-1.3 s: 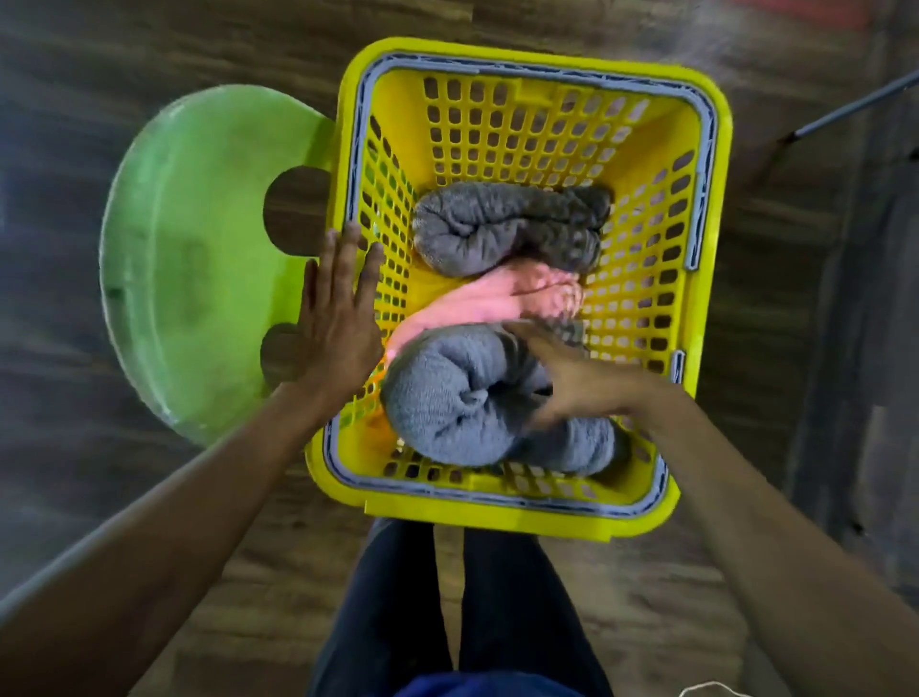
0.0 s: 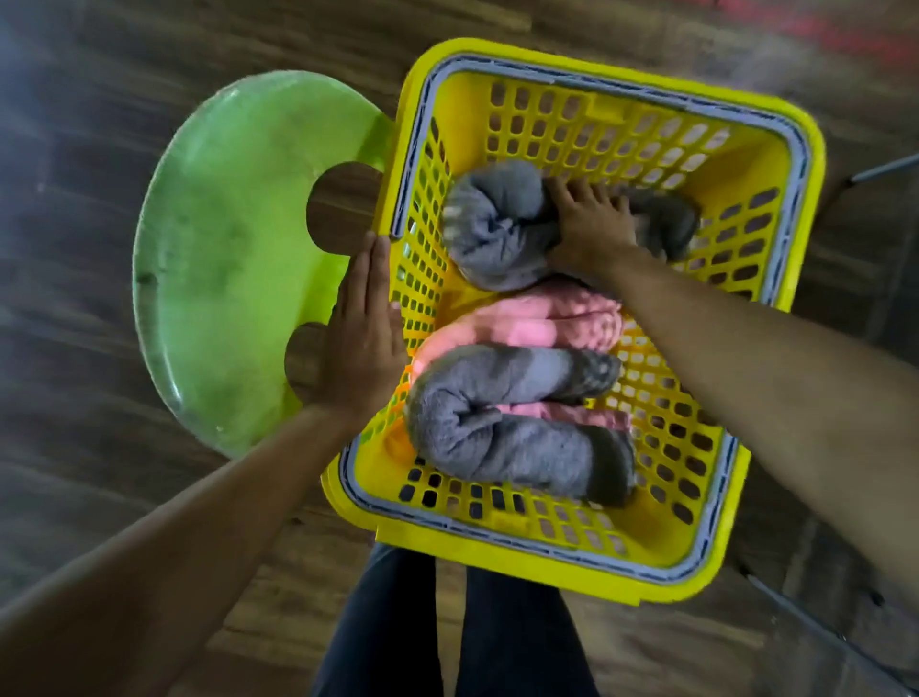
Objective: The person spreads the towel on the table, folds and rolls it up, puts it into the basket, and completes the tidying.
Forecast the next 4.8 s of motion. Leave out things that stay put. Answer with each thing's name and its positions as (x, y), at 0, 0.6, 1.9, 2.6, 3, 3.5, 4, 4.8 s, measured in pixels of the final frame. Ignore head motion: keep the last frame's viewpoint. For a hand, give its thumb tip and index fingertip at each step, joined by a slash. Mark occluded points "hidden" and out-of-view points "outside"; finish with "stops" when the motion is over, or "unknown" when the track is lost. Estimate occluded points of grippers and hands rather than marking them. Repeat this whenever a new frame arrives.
rolled gray towel: (553, 230) (516, 297) stops
rolled gray towel: (510, 417) (512, 421) (561, 204) (560, 220) stops
rolled pink towel: (517, 328) (517, 328) (517, 328) (510, 388) (510, 397) (510, 385) (510, 367) (515, 371)
right hand: (550, 252)/(556, 179) (524, 412)/(528, 355) (572, 225)/(578, 149) (522, 362)/(522, 294) (510, 397)/(530, 339) (487, 445)/(499, 346) (490, 398)/(515, 325) (511, 406)/(516, 324)

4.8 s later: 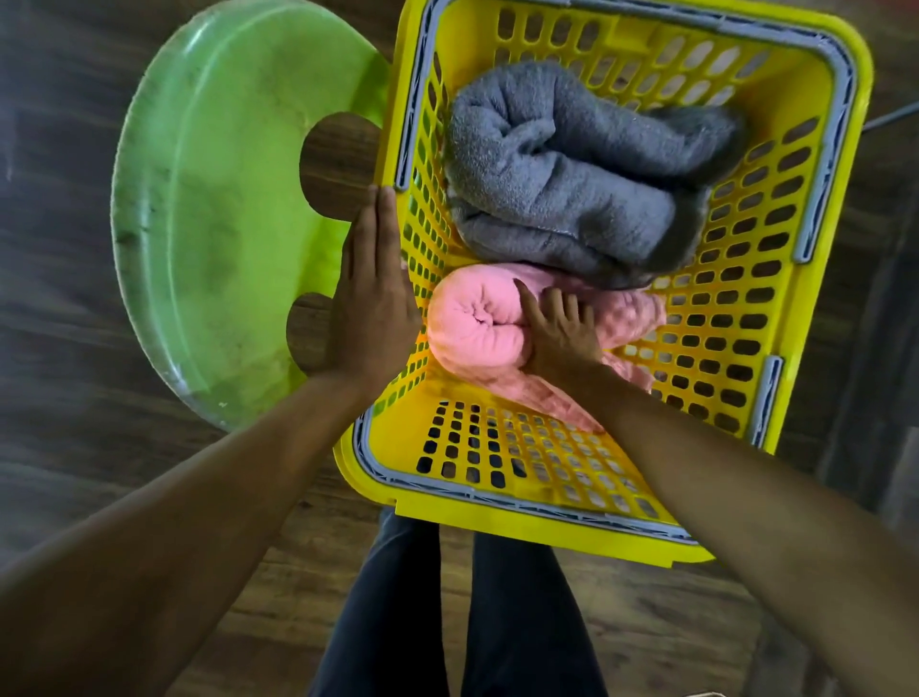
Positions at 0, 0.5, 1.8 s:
rolled gray towel: (582, 165) (575, 159) (547, 326)
left hand: (397, 261)/(380, 192) (400, 260)/(381, 192) (411, 273)/(386, 187)
right hand: (526, 375)/(528, 288) (552, 225)/(593, 93) (535, 369)/(565, 280)

